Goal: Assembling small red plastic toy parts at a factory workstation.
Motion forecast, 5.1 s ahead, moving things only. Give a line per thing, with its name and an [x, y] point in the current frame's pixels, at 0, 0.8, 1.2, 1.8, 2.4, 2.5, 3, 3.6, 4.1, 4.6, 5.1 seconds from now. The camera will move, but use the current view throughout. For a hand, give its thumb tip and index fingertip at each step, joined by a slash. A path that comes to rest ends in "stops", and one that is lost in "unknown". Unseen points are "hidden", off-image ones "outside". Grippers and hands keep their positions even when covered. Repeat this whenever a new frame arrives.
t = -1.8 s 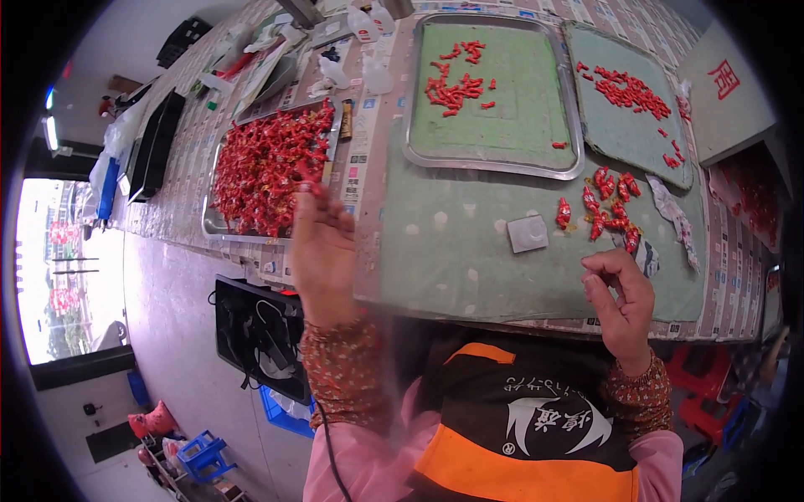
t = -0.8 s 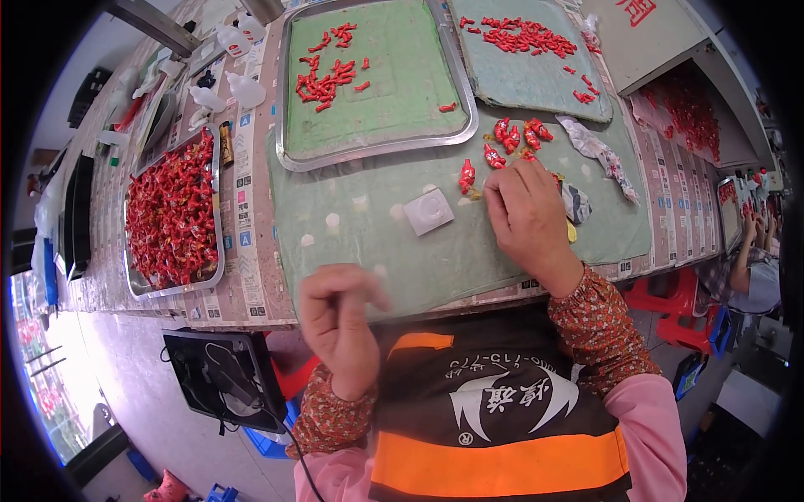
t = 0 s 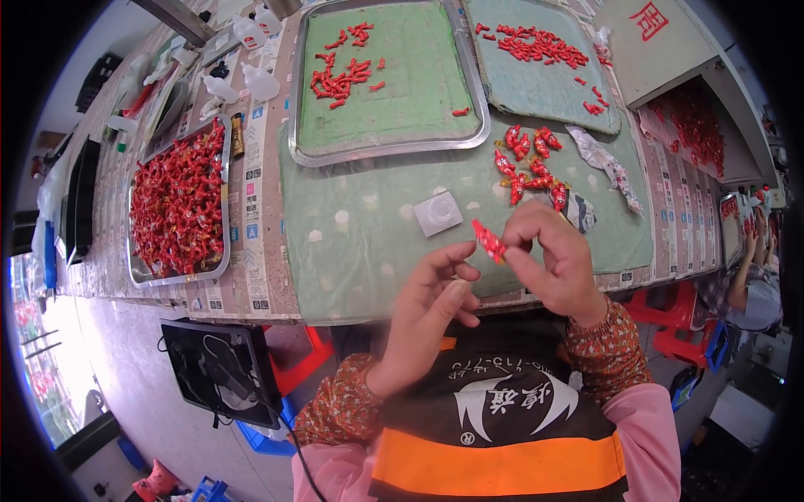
red and gold toy figurine: [489, 242] [432, 273] [431, 268] [434, 272] [442, 271] [441, 273] [433, 271] [423, 267] [422, 267] [432, 276] [441, 284]
small red plastic toy limb: hidden hidden hidden [528, 64] [507, 184] [502, 196] [471, 209] [453, 208] [467, 210] [472, 245] [455, 284]
left hand: [461, 281]/[469, 257] [428, 283]/[430, 267] [426, 280]/[427, 264] [432, 284]/[432, 265] [439, 281]/[440, 258] [440, 280]/[442, 256] [436, 279]/[434, 258] [433, 276]/[430, 255] [428, 275]/[429, 254] [434, 285]/[428, 264] [439, 296]/[422, 276]
right hand: [509, 251]/[514, 244] [559, 91]/[561, 87] [530, 57]/[533, 57] [533, 70]/[539, 67] [521, 186]/[514, 179] [515, 198]/[509, 192] [487, 212]/[487, 205] [470, 207]/[472, 200] [481, 207]/[482, 203] [484, 242]/[479, 242] [466, 282]/[462, 279]

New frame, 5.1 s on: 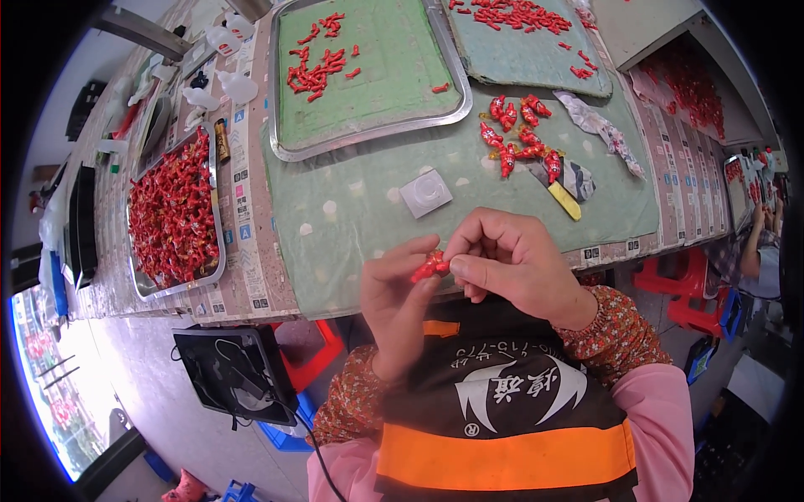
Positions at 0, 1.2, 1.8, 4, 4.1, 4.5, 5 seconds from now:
red and gold toy figurine: [431, 266] [445, 276] [450, 278] [447, 271] [442, 269] [441, 260] [442, 261]
left hand: [433, 279]/[414, 259] [433, 277]/[432, 278] [436, 282]/[439, 281] [444, 277]/[439, 262] [445, 277]/[434, 259] [439, 273]/[427, 258] [439, 270]/[432, 262]
right hand: [458, 263]/[455, 260] [459, 276]/[465, 273] [460, 278]/[469, 276] [465, 262]/[472, 263] [468, 257]/[472, 257] [467, 263]/[461, 248] [466, 262]/[467, 254]

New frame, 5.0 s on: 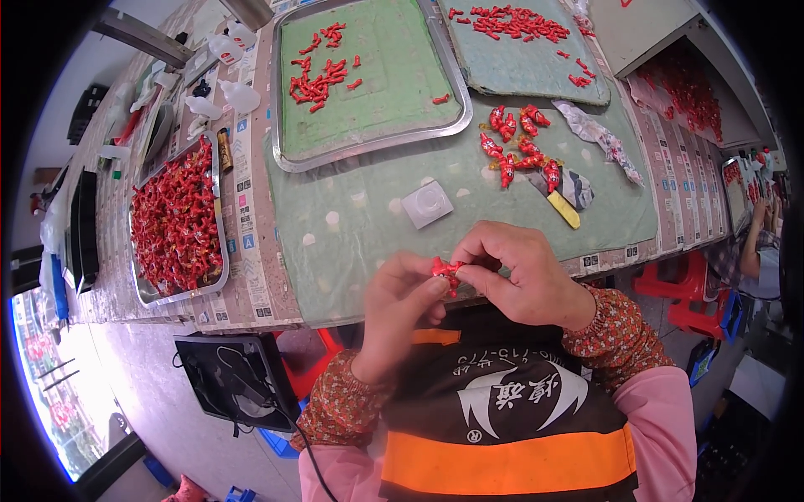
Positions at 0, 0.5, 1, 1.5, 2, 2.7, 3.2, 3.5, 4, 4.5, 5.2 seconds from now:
red and gold toy figurine: [443, 271] [443, 272] [444, 267] [413, 256] [414, 257] [433, 256] [439, 260] [440, 271] [445, 275] [420, 270] [429, 273]
small red plastic toy limb: [356, 84] [356, 84] [356, 84] [356, 84] [347, 79] [418, 173] [449, 267] [444, 271] [453, 258] [453, 218] [433, 202]
left hand: [440, 279]/[433, 272] [440, 279]/[433, 274] [441, 277]/[434, 266] [406, 265]/[410, 240] [407, 265]/[411, 239] [421, 261]/[429, 238] [444, 276]/[443, 259] [441, 276]/[440, 264] [439, 278]/[441, 262] [423, 277]/[421, 251] [418, 275]/[419, 259]
right hand: [466, 272]/[467, 264] [463, 273]/[463, 264] [471, 266]/[469, 256] [447, 85]/[448, 80] [358, 82]/[361, 78] [437, 153]/[440, 161] [469, 264]/[463, 253] [472, 277]/[458, 264] [473, 257]/[465, 248] [472, 219]/[468, 209] [464, 208]/[449, 189]

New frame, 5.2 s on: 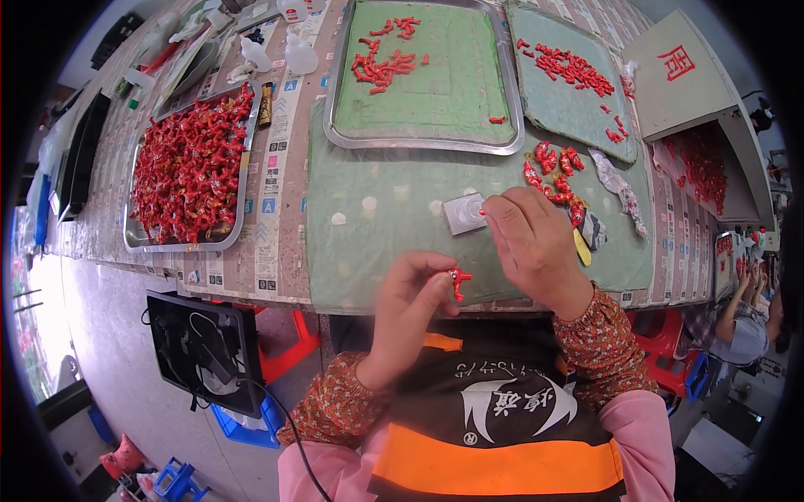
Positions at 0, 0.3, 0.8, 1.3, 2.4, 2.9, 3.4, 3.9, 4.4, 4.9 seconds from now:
small red plastic toy limb: [482, 212] [486, 211] [499, 240] [495, 260] [487, 213] [496, 213] [497, 242] [479, 277] stops
right hand: [501, 224]/[495, 203] [502, 222]/[498, 205] [510, 234]/[503, 237] [504, 257]/[500, 261] [498, 219]/[496, 206] [505, 218]/[509, 209] [506, 237]/[501, 241] [491, 276]/[488, 268] [485, 280]/[487, 270] [484, 284]/[486, 276]

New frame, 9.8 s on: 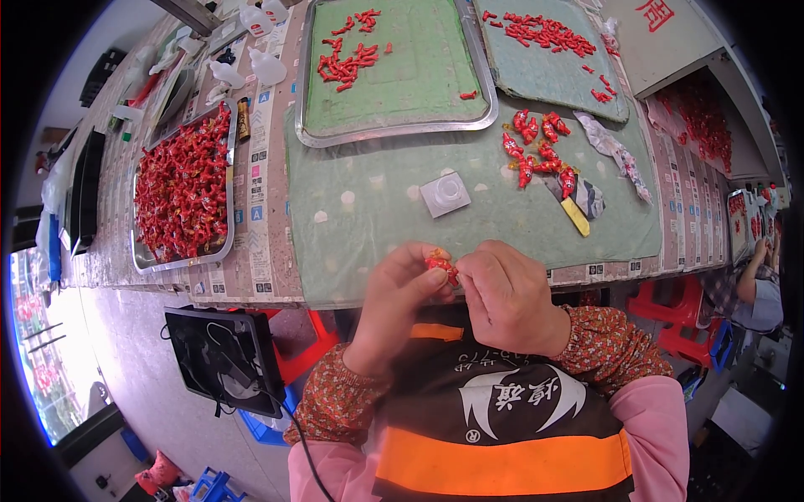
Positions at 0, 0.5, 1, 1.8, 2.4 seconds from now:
red and gold toy figurine: [441, 266] [447, 270] [457, 275] stops
left hand: [438, 271]/[440, 258] [448, 281]/[441, 257] [449, 292]/[455, 291] [453, 295]/[461, 302] [451, 298]/[458, 305]
right hand: [471, 273]/[471, 270] [481, 276]/[477, 254] [482, 278]/[474, 258] [479, 287]/[476, 269] unknown

